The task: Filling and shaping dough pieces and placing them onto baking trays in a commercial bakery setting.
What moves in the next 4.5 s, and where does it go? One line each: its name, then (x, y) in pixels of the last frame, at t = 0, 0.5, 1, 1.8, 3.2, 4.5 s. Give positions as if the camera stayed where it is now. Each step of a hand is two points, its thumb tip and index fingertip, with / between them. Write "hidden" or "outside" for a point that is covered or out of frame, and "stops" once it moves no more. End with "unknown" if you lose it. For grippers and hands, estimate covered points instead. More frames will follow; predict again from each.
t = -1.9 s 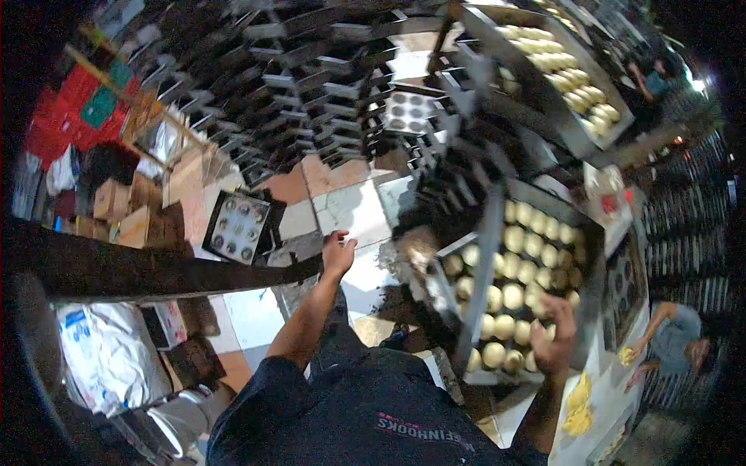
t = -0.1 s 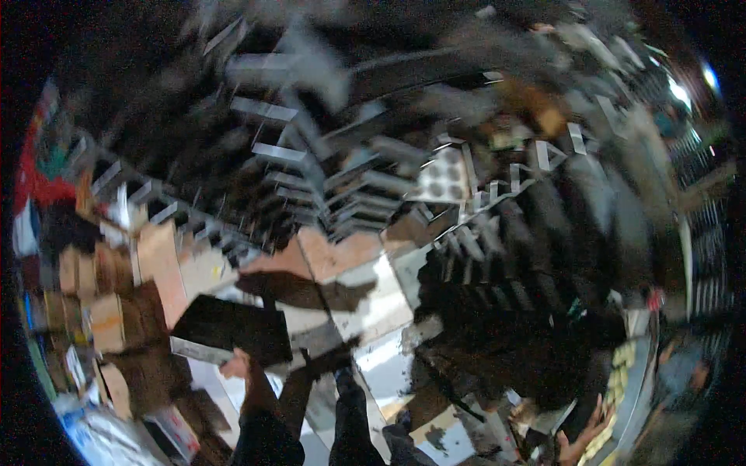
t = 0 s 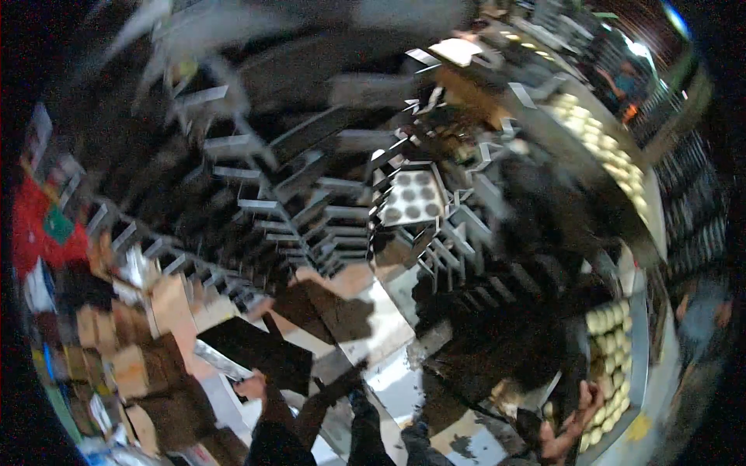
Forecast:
dark metal baking tray with round marks: (254, 355) (332, 352) hidden hidden hidden hidden
pale dough ball: hidden hidden hidden hidden (586, 395) outside
left hand: (249, 369)/(233, 384) (307, 393)/(281, 404) unknown
right hand: (541, 425)/(583, 385) outside outside unknown

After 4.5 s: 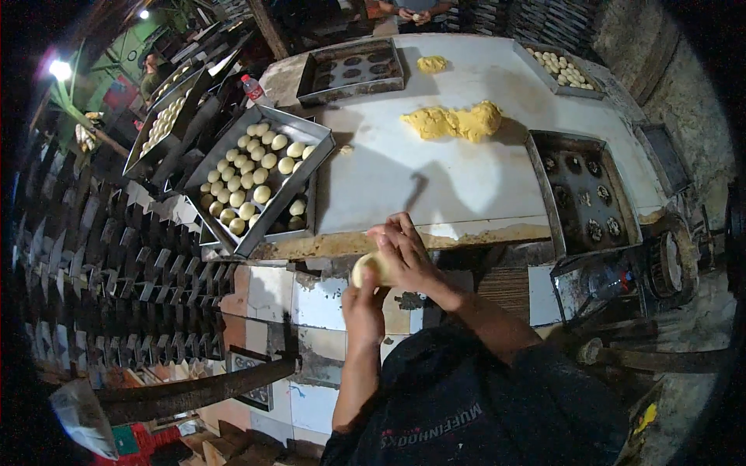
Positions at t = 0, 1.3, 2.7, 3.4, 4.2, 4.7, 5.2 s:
pale dough ball: (371, 271) (296, 298) (375, 221) (381, 189) (314, 351) (437, 284) (511, 219)
lump of yellow filling: (430, 122) (414, 176) (421, 179) stops
left hand: (364, 269)/(373, 259) (286, 300)/(293, 292) (365, 214)/(367, 206) (402, 204)/(369, 180) (335, 350)/(290, 331) (469, 286)/(416, 256) (537, 211)/(530, 216)
right hand: (374, 245)/(373, 237) (400, 169)/(410, 156) (460, 202)/(457, 201) (390, 196)/(395, 182) (319, 356)/(305, 346) (465, 294)/(467, 281) (573, 203)/(569, 190)

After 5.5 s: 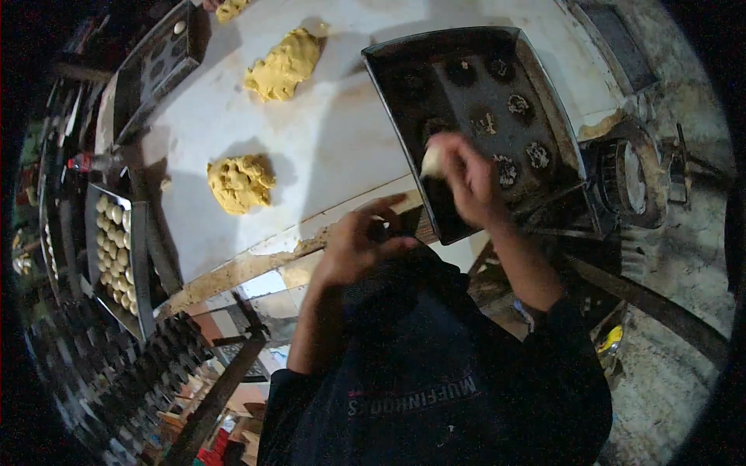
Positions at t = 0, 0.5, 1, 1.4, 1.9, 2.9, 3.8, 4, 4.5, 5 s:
pale dough ball: (434, 161) (440, 131) stops
pale dough ball: hidden (123, 287) (120, 283) (264, 247) (242, 338) (206, 267) (163, 296) (170, 394) (208, 439) (207, 429)
left hand: (410, 243)/(404, 206) (176, 297)/(168, 290) (129, 271)/(122, 274) (280, 269)/(234, 229) (254, 335)/(252, 299) (207, 270)/(205, 243) (200, 295)/(160, 280) (186, 397)/(171, 353) (225, 441)/(201, 410) (246, 440)/(178, 381)
right hand: (442, 158)/(434, 148) (446, 130)/(454, 110) (281, 208)/(287, 200) (278, 248)/(275, 209) (245, 311)/(247, 299) (291, 186)/(286, 176) (180, 295)/(171, 286) (179, 382)/(170, 375) (223, 441)/(208, 436) (234, 416)/(223, 419)

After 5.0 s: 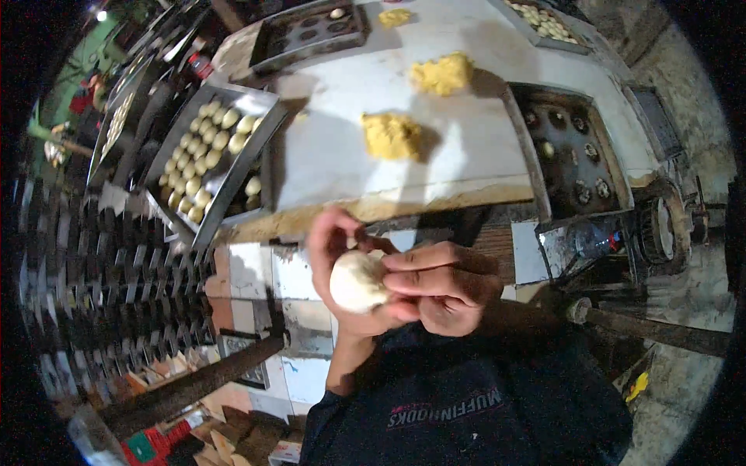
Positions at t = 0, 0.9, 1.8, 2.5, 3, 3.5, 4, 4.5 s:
pale dough ball: (359, 281) hidden (529, 115) stops
pale dough ball: hidden hidden (224, 148) (477, 168) (314, 283) (345, 170) (398, 130) (351, 148)
left hand: (420, 308)/(339, 210) (453, 158)/(443, 148) (250, 161)/(234, 159) (462, 201)/(436, 167) (327, 282)/(337, 269) (343, 201)/(348, 188) (379, 157)/(380, 151) (356, 165)/(357, 157)
right hand: (389, 289)/(389, 275) (528, 146)/(516, 120) (436, 136)/(434, 132) (468, 166)/(453, 159) (314, 244)/(306, 239) (409, 142)/(411, 131) (413, 141)/(414, 131) (370, 165)/(358, 145)

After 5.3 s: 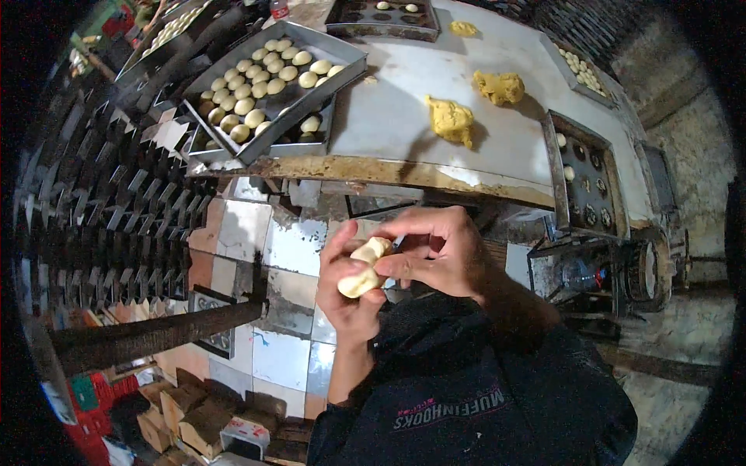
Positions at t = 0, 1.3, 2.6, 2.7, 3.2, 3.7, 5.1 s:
pale dough ball: (364, 270) (568, 177) (585, 152) stops
pale dough ball: hidden hidden (284, 112) (266, 96) (531, 132) (466, 189) (450, 118)
left hand: (382, 300)/(356, 256) (569, 170)/(562, 166) (285, 108)/(282, 112) (265, 95)/(261, 101) (537, 154)/(503, 120) (475, 195)/(466, 191) (449, 128)/(448, 127)
right hand: (381, 263)/(382, 238) (611, 170)/(613, 154) (547, 129)/(549, 125) (541, 134)/(540, 127) (530, 161)/(530, 134) (464, 177)/(457, 173) (466, 132)/(461, 123)

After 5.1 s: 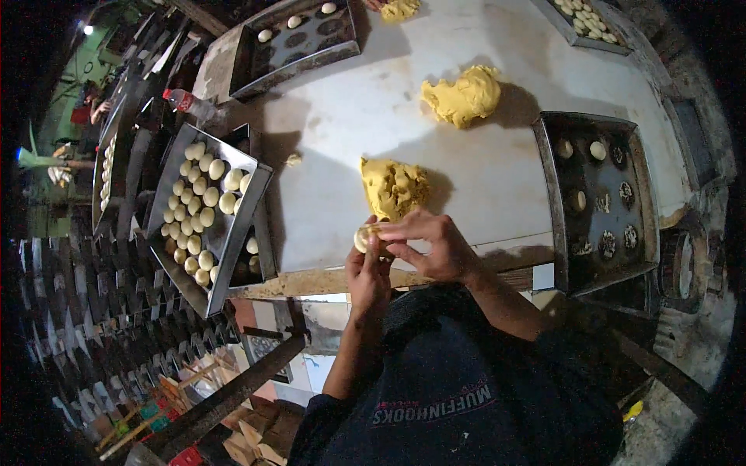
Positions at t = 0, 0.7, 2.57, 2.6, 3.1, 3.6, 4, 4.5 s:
pale dough ball: (367, 238) (296, 400) (592, 197) (590, 194) (611, 205) stops
pale dough ball: hidden hidden hidden hidden (217, 237) (231, 211) (496, 296) (399, 378)
left hand: (376, 238)/(381, 223) (293, 436)/(282, 395) (557, 268)/(548, 235) (542, 266)/(532, 235) (229, 230)/(226, 224) (240, 217)/(225, 215) (515, 336)/(474, 246) (414, 384)/(410, 348)
right hand: (392, 248)/(386, 234) (297, 416)/(291, 403) (594, 203)/(599, 187) (589, 205)/(595, 186) (588, 211)/(584, 201) (564, 246)/(561, 234) (495, 310)/(501, 275) (402, 360)/(399, 345)

